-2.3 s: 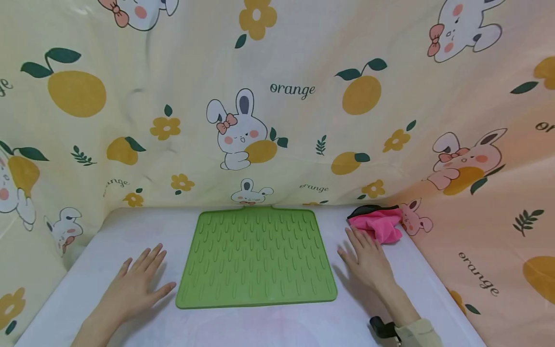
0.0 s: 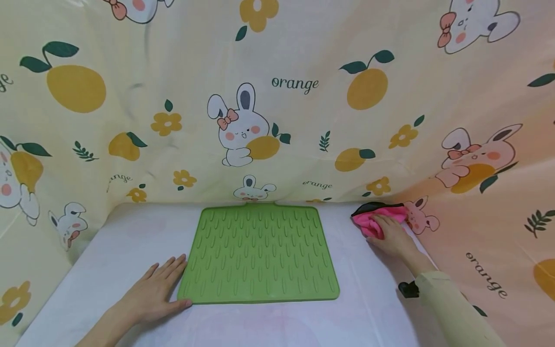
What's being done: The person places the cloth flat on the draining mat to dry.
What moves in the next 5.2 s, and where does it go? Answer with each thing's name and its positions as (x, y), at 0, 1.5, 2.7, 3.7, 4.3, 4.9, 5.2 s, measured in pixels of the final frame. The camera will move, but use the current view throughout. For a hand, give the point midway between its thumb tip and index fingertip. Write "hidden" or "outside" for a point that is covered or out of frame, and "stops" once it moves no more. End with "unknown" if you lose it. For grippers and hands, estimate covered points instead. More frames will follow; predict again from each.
pink cloth with black trim: (380, 218) (371, 227) (311, 210) (273, 224) (269, 226) stops
right hand: (374, 227) (380, 217) (321, 200) (281, 213) (277, 216) stops

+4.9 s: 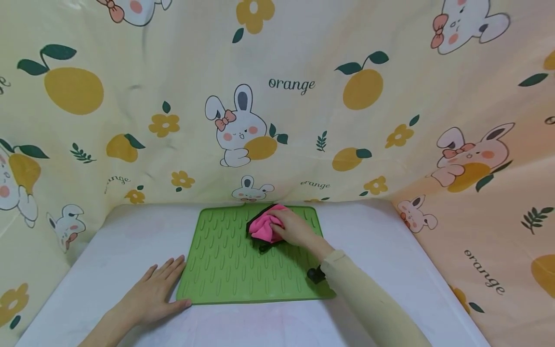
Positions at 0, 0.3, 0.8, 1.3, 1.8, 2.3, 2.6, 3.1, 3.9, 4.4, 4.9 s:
right hand: (273, 219) (274, 219) (286, 219) (294, 229) (272, 246) (265, 246) (267, 246) (269, 247) (281, 241) (298, 230) (312, 222)

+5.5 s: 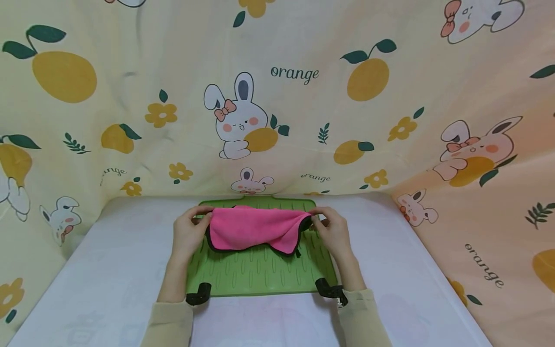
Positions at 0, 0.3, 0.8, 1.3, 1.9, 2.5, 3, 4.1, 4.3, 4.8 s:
pink cloth with black trim: (258, 228) (258, 231) (258, 233) (259, 234) (258, 235) (258, 234) (258, 235) (259, 241) (261, 242) (262, 249)
left hand: (218, 211) (217, 215) (218, 219) (218, 231) (212, 251) (217, 262) (218, 264) (211, 256) (211, 260) (213, 275)
right hand: (316, 215) (314, 216) (316, 213) (322, 227) (312, 250) (306, 251) (306, 248) (320, 249) (323, 250) (326, 265)

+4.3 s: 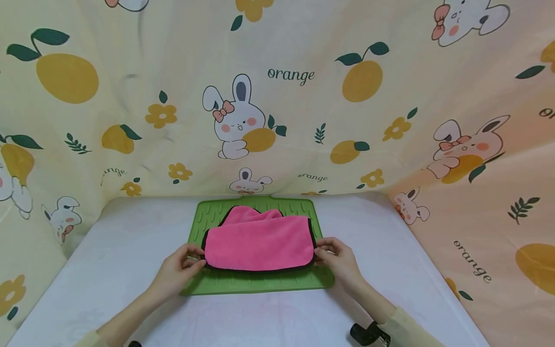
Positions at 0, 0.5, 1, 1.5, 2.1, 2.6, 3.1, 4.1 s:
left hand: (210, 258) (212, 273) (211, 276) (212, 276) (212, 262) (220, 234) (228, 221) (240, 209)
right hand: (320, 248) (323, 262) (322, 267) (321, 267) (325, 247) (314, 226) (305, 217) (291, 213)

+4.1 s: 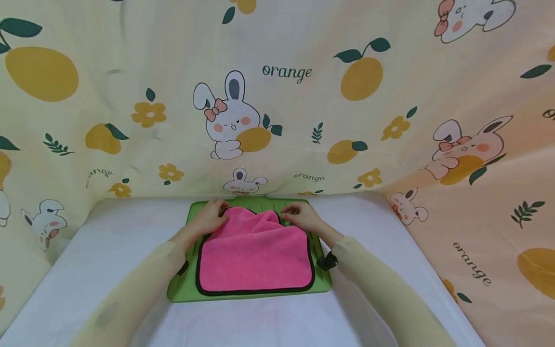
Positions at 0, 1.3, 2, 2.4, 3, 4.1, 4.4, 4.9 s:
left hand: (234, 211) (234, 210) (221, 208) (221, 207) (222, 206) (220, 204) (218, 207) (215, 211)
right hand: (287, 214) (285, 211) (281, 200) (288, 208) (299, 217) (303, 195) (303, 197) (308, 200)

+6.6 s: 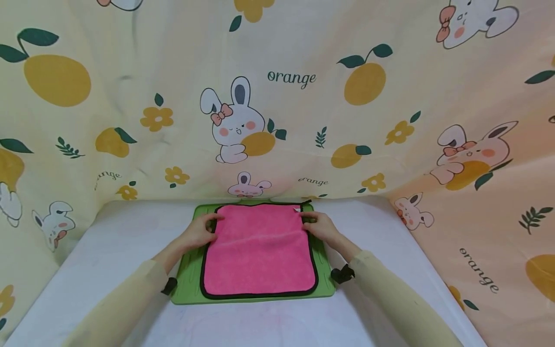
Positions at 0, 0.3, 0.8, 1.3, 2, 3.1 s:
left hand: (225, 226) (224, 221) (223, 216) (222, 220) (224, 261) (214, 293)
right hand: (306, 219) (305, 215) (305, 213) (306, 216) (311, 260) (317, 290)

